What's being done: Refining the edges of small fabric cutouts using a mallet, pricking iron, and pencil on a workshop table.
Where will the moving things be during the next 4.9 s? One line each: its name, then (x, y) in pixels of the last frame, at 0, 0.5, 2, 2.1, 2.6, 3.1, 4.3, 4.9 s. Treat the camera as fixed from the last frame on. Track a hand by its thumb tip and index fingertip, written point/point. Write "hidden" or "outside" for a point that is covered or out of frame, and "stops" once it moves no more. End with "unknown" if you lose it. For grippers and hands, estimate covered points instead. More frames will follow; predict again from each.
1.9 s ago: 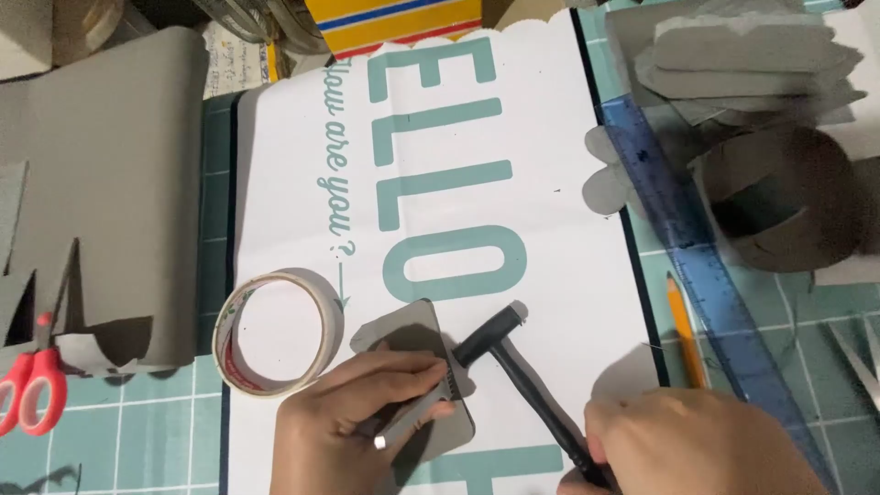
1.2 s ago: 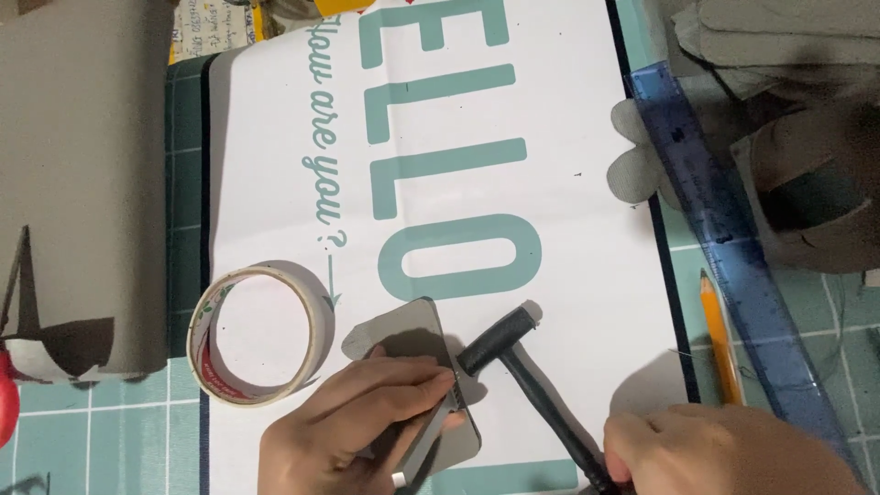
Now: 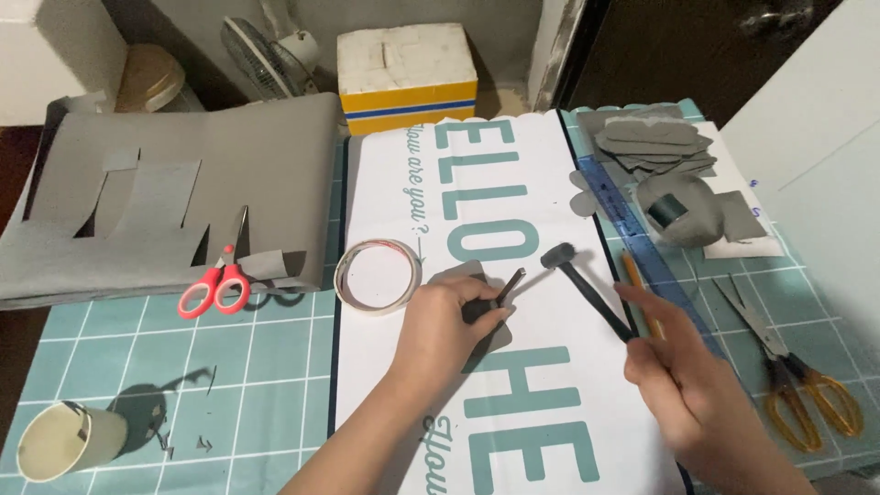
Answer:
small black mallet: (598, 305) (593, 305) (638, 271) (789, 269) (784, 271) (702, 290) (607, 275) (570, 303)
metal pricking iron: (506, 289) (508, 291) (505, 291) (508, 291) (509, 290) (508, 290) (508, 292) (551, 314)
gray scalloped fabric cutout: (472, 305) (472, 305) (472, 305) (472, 305) (472, 305) (472, 305) (472, 305) (492, 312)
left hand: (508, 314)/(499, 295) (506, 317)/(504, 306) (517, 308)/(508, 297) (515, 306)/(508, 299) (517, 307)/(509, 298) (516, 308)/(506, 294) (516, 309)/(509, 298) (540, 326)/(527, 253)
right hand: (644, 350)/(621, 295) (635, 355)/(612, 309) (677, 347)/(656, 296) (749, 313)/(763, 381) (775, 329)/(741, 361) (710, 362)/(730, 305) (625, 319)/(621, 280) (553, 315)/(551, 315)

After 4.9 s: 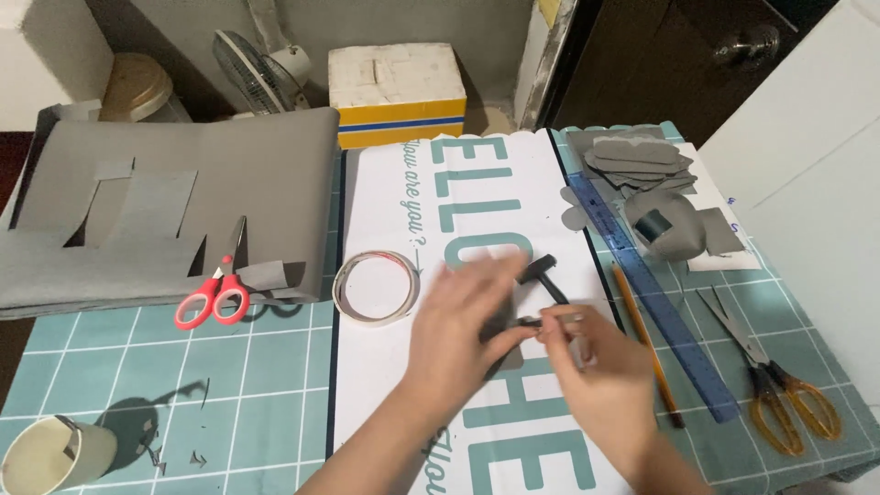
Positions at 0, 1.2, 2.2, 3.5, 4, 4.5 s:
metal pricking iron: (547, 320) (561, 326) (589, 303) (552, 301) (550, 301) (541, 302)
gray scalloped fabric cutout: (488, 319) (489, 290) (483, 294) (478, 312) stops
left hand: (537, 333)/(524, 260) (509, 295)/(494, 334) (493, 314)/(484, 304) (476, 385)/(484, 347) stops
right hand: (550, 321)/(547, 322) (549, 327)/(553, 314) (587, 299)/(584, 301) (550, 289)/(546, 300) (547, 294)/(545, 302) (528, 308)/(533, 304)

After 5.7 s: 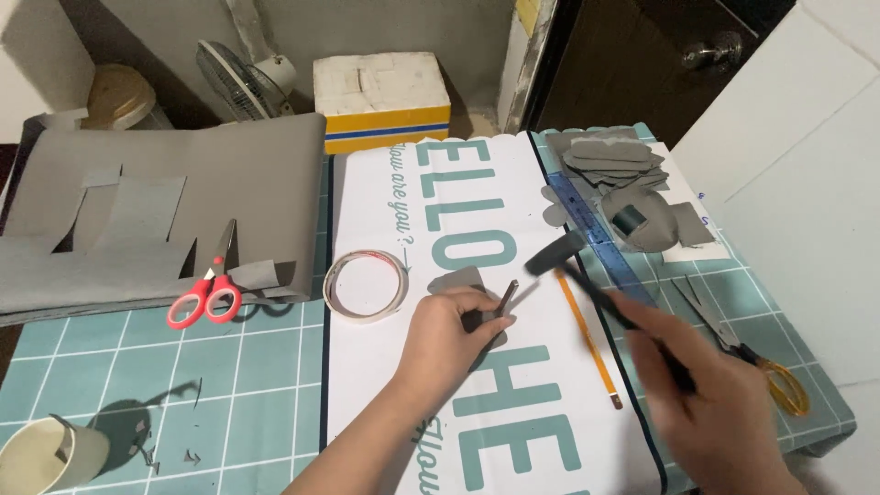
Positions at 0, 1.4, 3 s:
small black mallet: (608, 305) (594, 316) (579, 336)
right hand: (637, 347)/(620, 302) (620, 372)/(601, 309) (631, 380)/(603, 347)

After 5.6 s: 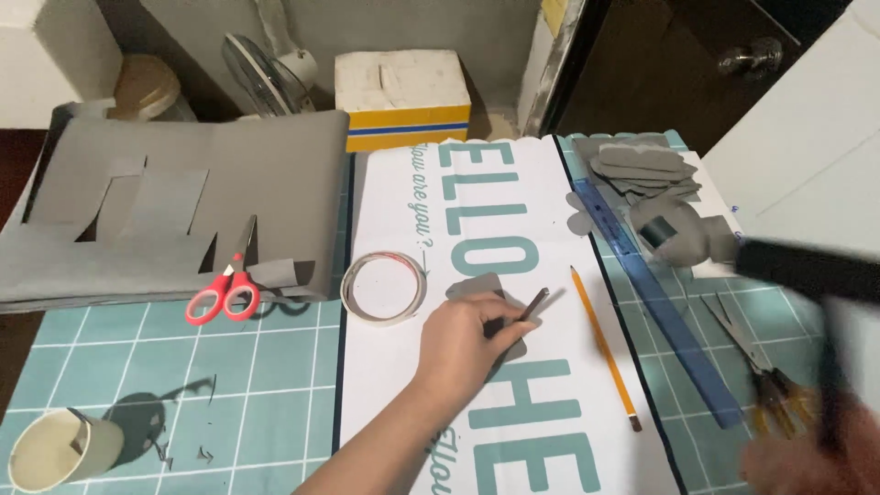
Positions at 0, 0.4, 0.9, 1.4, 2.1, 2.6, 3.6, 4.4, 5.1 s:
small black mallet: (830, 364) (612, 311) (575, 321) (575, 321) (575, 321) (575, 321) (584, 326) (647, 324) (723, 315)
metal pricking iron: (531, 307) (531, 310) (532, 307) (560, 309) (565, 320) (560, 320) (535, 323) stops
left hand: (539, 330)/(528, 318) (535, 329)/(524, 320) (526, 341)/(529, 322) (503, 347)/(502, 331) (501, 354)/(500, 333) (499, 355)/(499, 334) (527, 350)/(521, 330) (537, 349)/(523, 332) (542, 350)/(528, 331)
right hand: (734, 371)/(741, 417) (622, 351)/(626, 319) (530, 325)/(536, 310) (561, 300)/(561, 310) (558, 314)/(560, 315) (547, 315)/(557, 319) (568, 339)/(587, 324) (715, 387)/(695, 340) (736, 414)/(733, 370)

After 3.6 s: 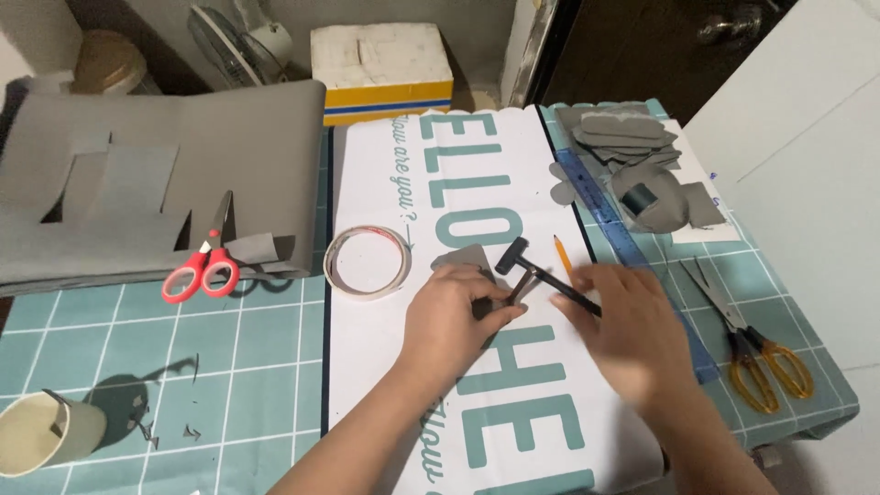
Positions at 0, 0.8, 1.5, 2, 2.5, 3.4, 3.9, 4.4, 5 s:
small black mallet: (567, 290) (628, 283) (701, 271) (624, 310) (618, 305) (635, 272) (609, 306) (581, 320) (643, 273)
right hand: (551, 302)/(570, 288) (692, 338)/(674, 295) (711, 363)/(709, 322) (658, 352)/(647, 313) (661, 349)/(643, 303) (697, 339)/(683, 293) (638, 346)/(622, 301) (633, 350)/(614, 307) (702, 335)/(690, 350)

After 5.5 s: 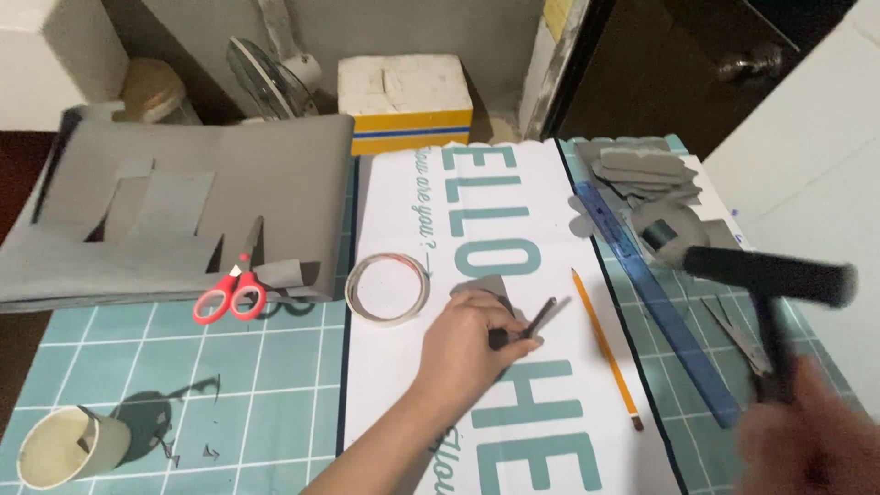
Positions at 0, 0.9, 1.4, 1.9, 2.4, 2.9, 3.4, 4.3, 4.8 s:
small black mallet: (778, 344) (631, 340) (628, 345) (623, 347) (583, 326) stops
metal pricking iron: (539, 318) (539, 320) (539, 320) (539, 326) (545, 320) (614, 318) (595, 331) (592, 340) (615, 318)
gray scalloped fabric cutout: (487, 309) (487, 309) (487, 309) (487, 309) (487, 309) (524, 275) (507, 277) (501, 280) (500, 273)
left hand: (541, 353)/(529, 334) (540, 351)/(528, 336) (542, 352)/(528, 333) (541, 353)/(528, 335) (544, 352)/(532, 332) (508, 297)/(460, 249) (527, 308)/(539, 316) (524, 310)/(538, 315) (525, 305)/(527, 322)
right hand: (731, 387)/(704, 391) (680, 389)/(663, 350) (667, 403)/(649, 354) (688, 393)/(677, 363) (575, 337)/(586, 307) (593, 314)/(602, 318) (578, 328)/(588, 321) (569, 334)/(583, 325) (614, 321)/(616, 313)

